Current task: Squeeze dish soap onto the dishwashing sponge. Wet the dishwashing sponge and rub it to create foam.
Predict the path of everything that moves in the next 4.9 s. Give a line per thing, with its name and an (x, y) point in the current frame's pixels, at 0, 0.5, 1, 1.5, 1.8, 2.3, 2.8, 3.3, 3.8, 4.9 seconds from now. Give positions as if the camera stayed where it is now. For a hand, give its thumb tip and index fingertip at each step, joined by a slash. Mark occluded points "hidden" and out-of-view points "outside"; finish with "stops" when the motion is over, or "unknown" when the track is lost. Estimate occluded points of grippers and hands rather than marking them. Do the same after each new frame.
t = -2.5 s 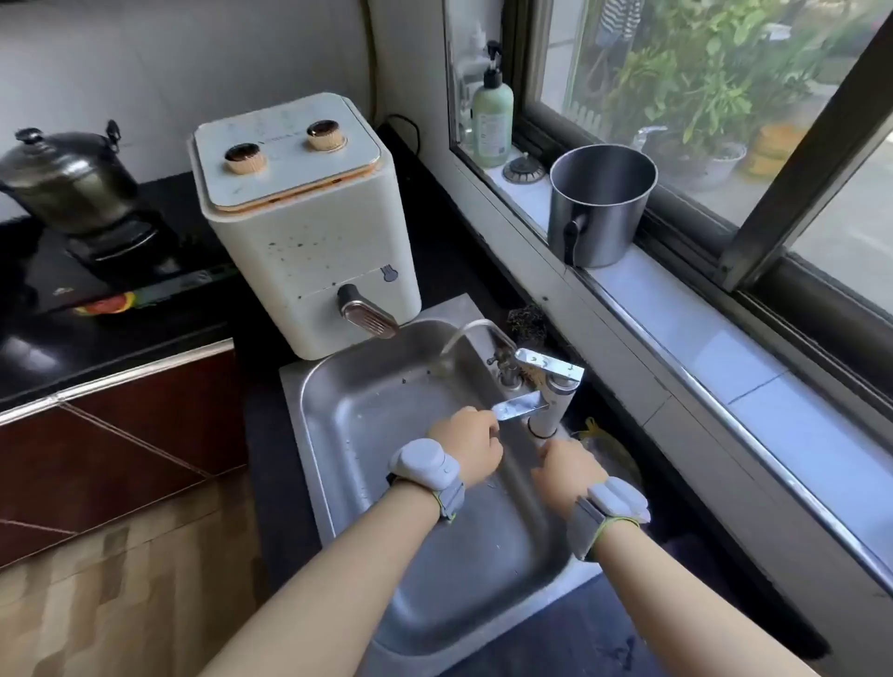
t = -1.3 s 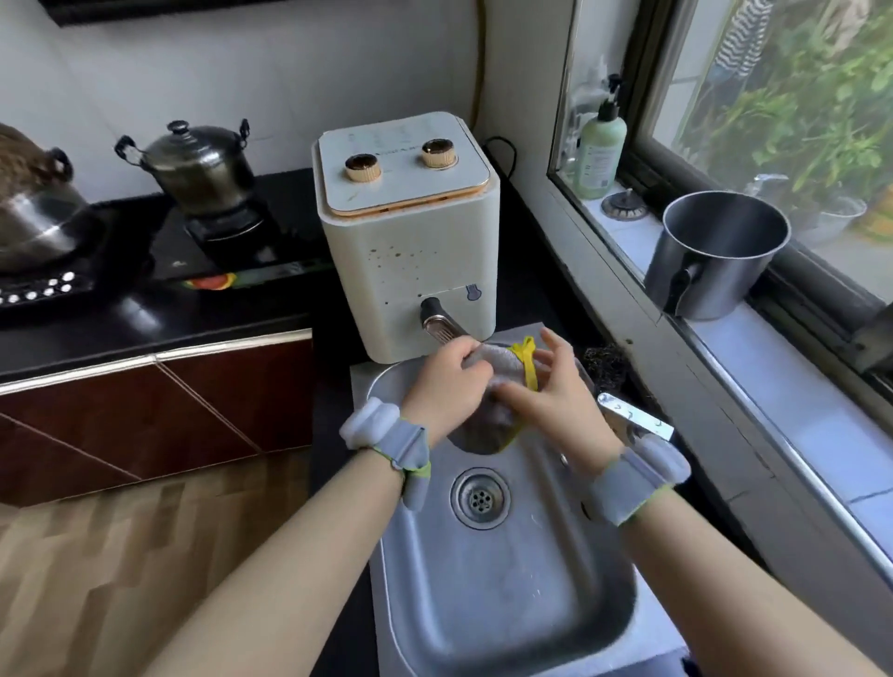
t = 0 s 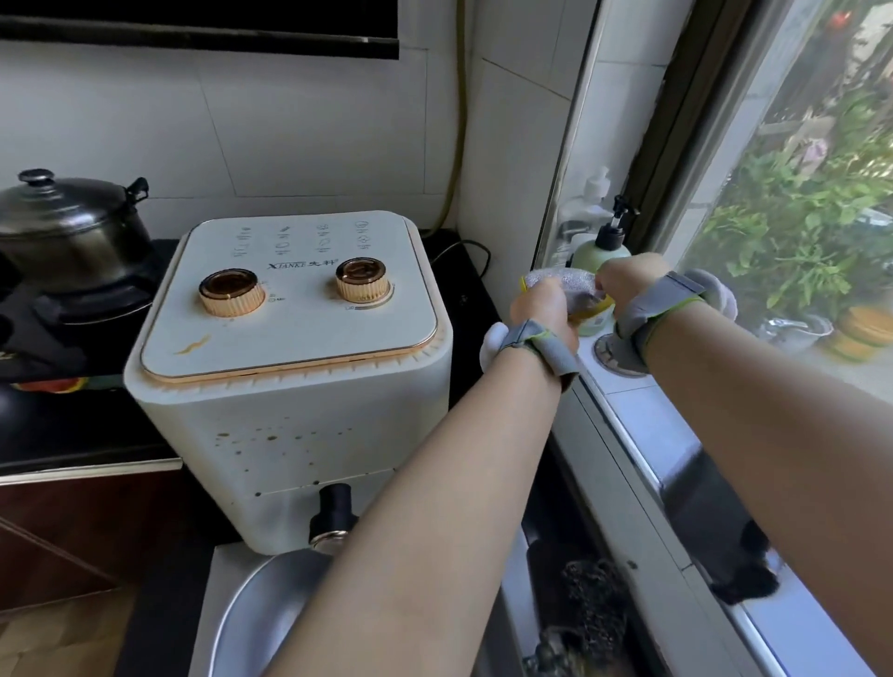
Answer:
grey sponge with yellow trim: (572, 292) (581, 269) (577, 251) (569, 241) (575, 243) (567, 245) (532, 303) (532, 319) (518, 421) outside
green dish soap pump bottle: (600, 265) (601, 292) (597, 297) (591, 299) (597, 297) (596, 291) (593, 282) (603, 281) (594, 296) (594, 296)
left hand: (563, 281)/(555, 289) (570, 259)/(568, 256) (569, 237)/(588, 231) (560, 230)/(585, 226) (561, 234)/(592, 224) (546, 250)/(566, 251) (515, 293)/(524, 292) (517, 309)/(526, 305) (484, 377)/(521, 366) outside

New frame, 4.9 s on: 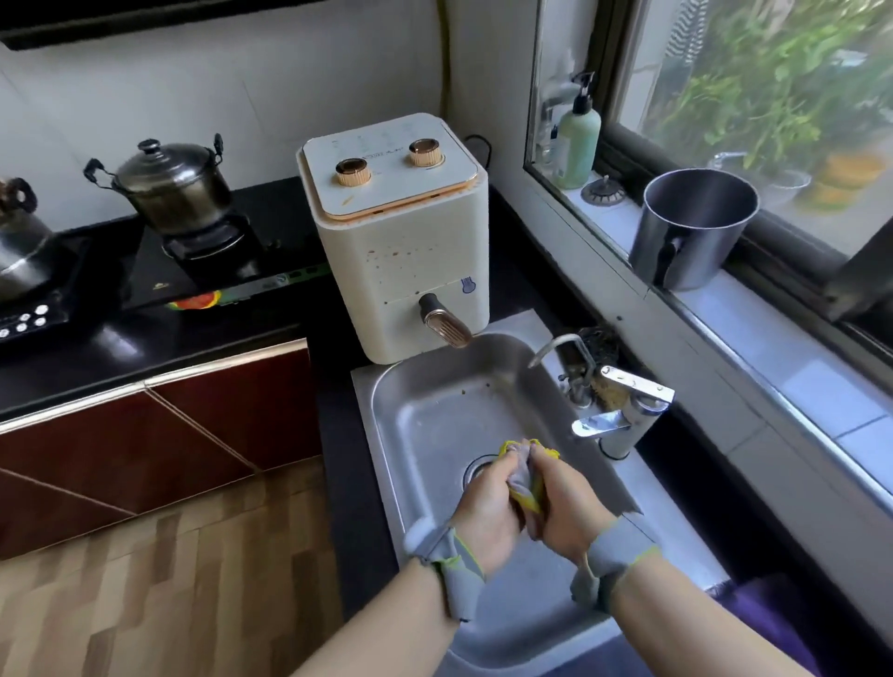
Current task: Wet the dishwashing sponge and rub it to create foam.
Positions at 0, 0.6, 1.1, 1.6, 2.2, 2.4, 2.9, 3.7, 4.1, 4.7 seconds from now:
grey sponge with yellow trim: (526, 479) (593, 482) (569, 482) (544, 482) (499, 467) (489, 481) (474, 494) (475, 470) (475, 455) (468, 403)
left hand: (520, 457)/(546, 455) (603, 372)/(606, 369) (624, 368)/(627, 367) (506, 430)/(505, 426) (486, 465)/(510, 463) (474, 464)/(496, 470) (459, 477)/(484, 484) (464, 454)/(488, 454) (442, 434)/(451, 433) (451, 403)/(446, 397)
right hand: (529, 444)/(508, 457) (593, 452)/(562, 454) unknown

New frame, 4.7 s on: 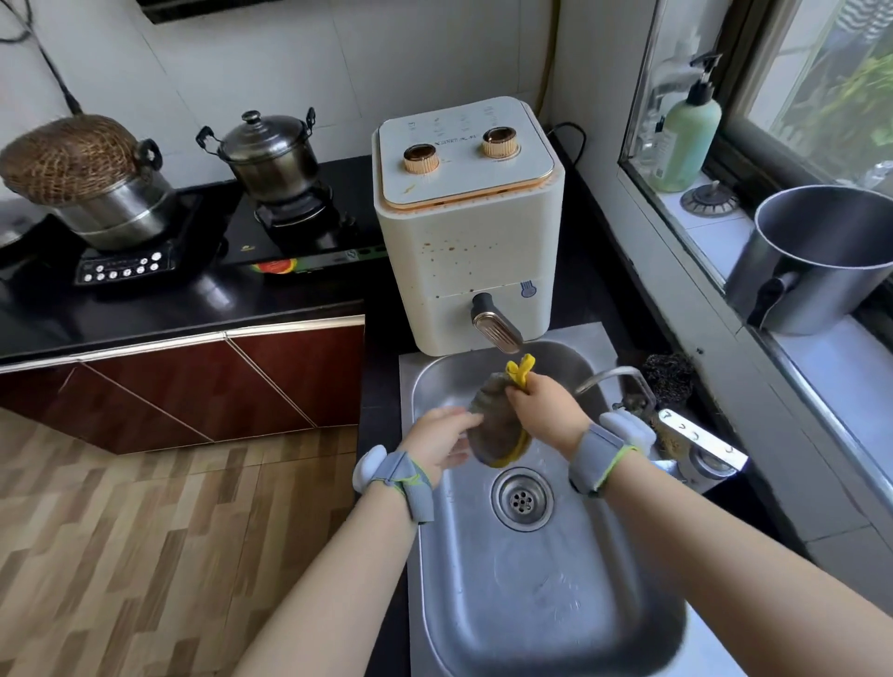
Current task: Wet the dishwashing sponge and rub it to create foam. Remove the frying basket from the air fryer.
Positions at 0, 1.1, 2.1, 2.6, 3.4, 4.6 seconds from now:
grey sponge with yellow trim: (498, 419) (506, 326) (493, 316) (495, 348) (492, 420) (669, 532)
air fryer basket with white front: (486, 315) (485, 313) (487, 311) (482, 322) (478, 352) (525, 488)
left hand: (480, 415)/(477, 408) (474, 310)/(472, 321) (474, 276)/(462, 293) (470, 296)/(466, 326) (502, 395)/(497, 399) (504, 582)/(497, 575)
right hand: (511, 386)/(509, 397) (485, 335)/(511, 329) (478, 327)/(494, 324) (473, 360)/(497, 357) (467, 427)/(487, 416) (676, 495)/(653, 469)

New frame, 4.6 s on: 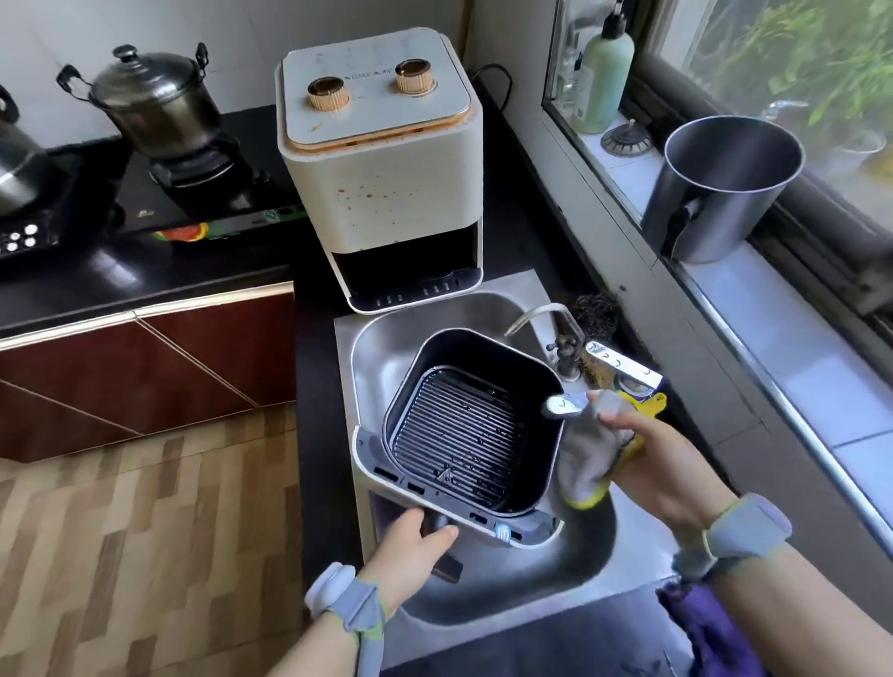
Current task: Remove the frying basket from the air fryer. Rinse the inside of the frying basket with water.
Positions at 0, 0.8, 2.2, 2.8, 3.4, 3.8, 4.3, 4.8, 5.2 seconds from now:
grey sponge with yellow trim: (594, 449) (602, 374) (602, 377) (605, 375) (603, 377) (604, 378) (593, 382) (592, 382) (578, 395)
air fryer basket with white front: (467, 433) (492, 455) (476, 436) (436, 414) (417, 398) (415, 385) (437, 406) (473, 431) (480, 431)
left hand: (451, 521)/(445, 516) (488, 537)/(481, 540) (469, 510)/(454, 527) (414, 466)/(397, 456) (369, 436)/(372, 427) (363, 416)/(370, 405) (403, 433)/(390, 445) (433, 460)/(419, 454) (442, 465)/(417, 462)
right hand: (599, 415)/(578, 395) (620, 348)/(601, 328) (620, 349)/(613, 334) (624, 351)/(624, 338) (622, 351)/(614, 334) (623, 346)/(621, 334) (614, 347)/(601, 336) (613, 346)/(600, 338) (587, 347)/(579, 347)

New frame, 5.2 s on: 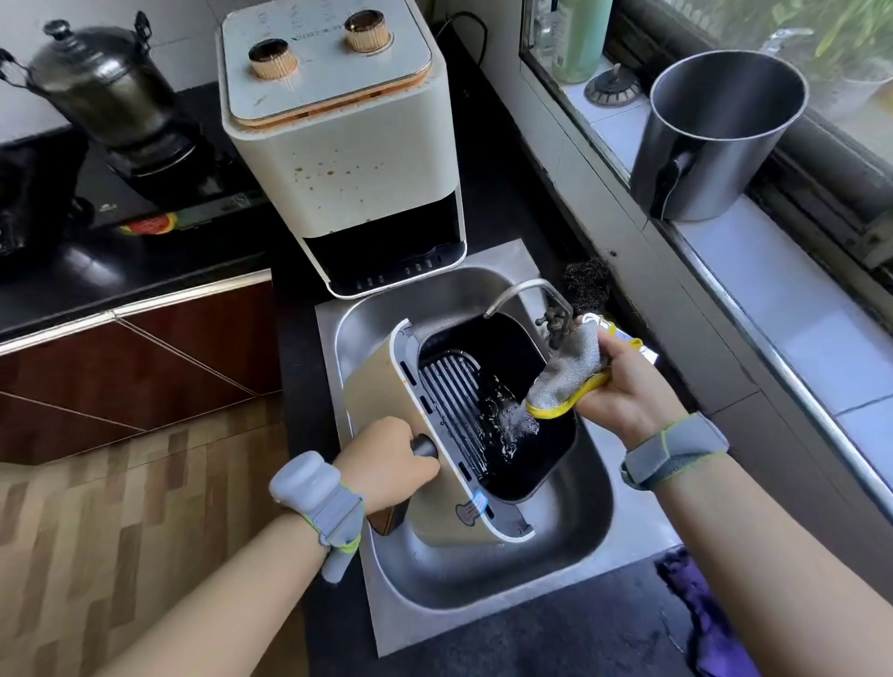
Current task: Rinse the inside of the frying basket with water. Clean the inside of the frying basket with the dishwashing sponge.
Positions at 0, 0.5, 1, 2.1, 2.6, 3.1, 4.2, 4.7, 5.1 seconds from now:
grey sponge with yellow trim: (567, 374) (532, 416) (513, 422) (466, 433) (470, 460) (513, 408) (491, 404) (438, 423) (427, 461)
air fryer basket with white front: (465, 419) (472, 438) (460, 454) hidden hidden (440, 391) (463, 423) (474, 422) (476, 423)
left hand: (427, 456)/(401, 456) (453, 502)/(445, 521) (462, 500)/(464, 526) unknown
right hand: (575, 322)/(565, 324) (538, 371)/(522, 383) (527, 396)/(501, 393) (461, 403)/(444, 405) (477, 427)/(473, 443) (510, 406)/(509, 421) (478, 400)/(496, 422) (434, 422)/(433, 420) (431, 496)/(414, 484)

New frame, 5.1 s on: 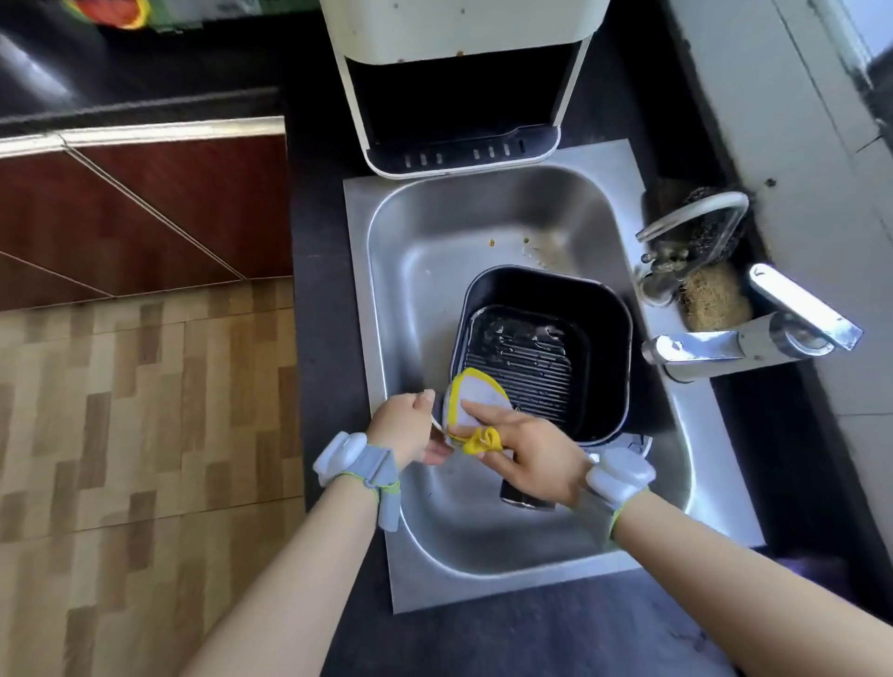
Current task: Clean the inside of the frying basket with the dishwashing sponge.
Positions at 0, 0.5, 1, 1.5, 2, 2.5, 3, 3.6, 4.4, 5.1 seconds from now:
grey sponge with yellow trim: (476, 408) (500, 427) (528, 435) (513, 424) (489, 401) (465, 379) (470, 382) (474, 411) (494, 350) (507, 366)
air fryer basket with white front: (537, 370) (536, 371) (542, 372) (543, 380) (541, 382) (538, 378) (542, 382) (541, 384) (540, 391) (540, 392)
left hand: (428, 390)/(442, 414) (426, 393)/(441, 422) (429, 395)/(443, 402) (432, 399)/(435, 396) (438, 387)/(429, 411) (458, 360)/(461, 372) (460, 360)/(456, 376) (468, 319)/(470, 329) (466, 332)/(465, 341) (464, 333)/(465, 341)
right hand: (477, 450)/(455, 431) (506, 443)/(504, 449) (530, 443)/(519, 411) (506, 407)/(500, 424) unknown

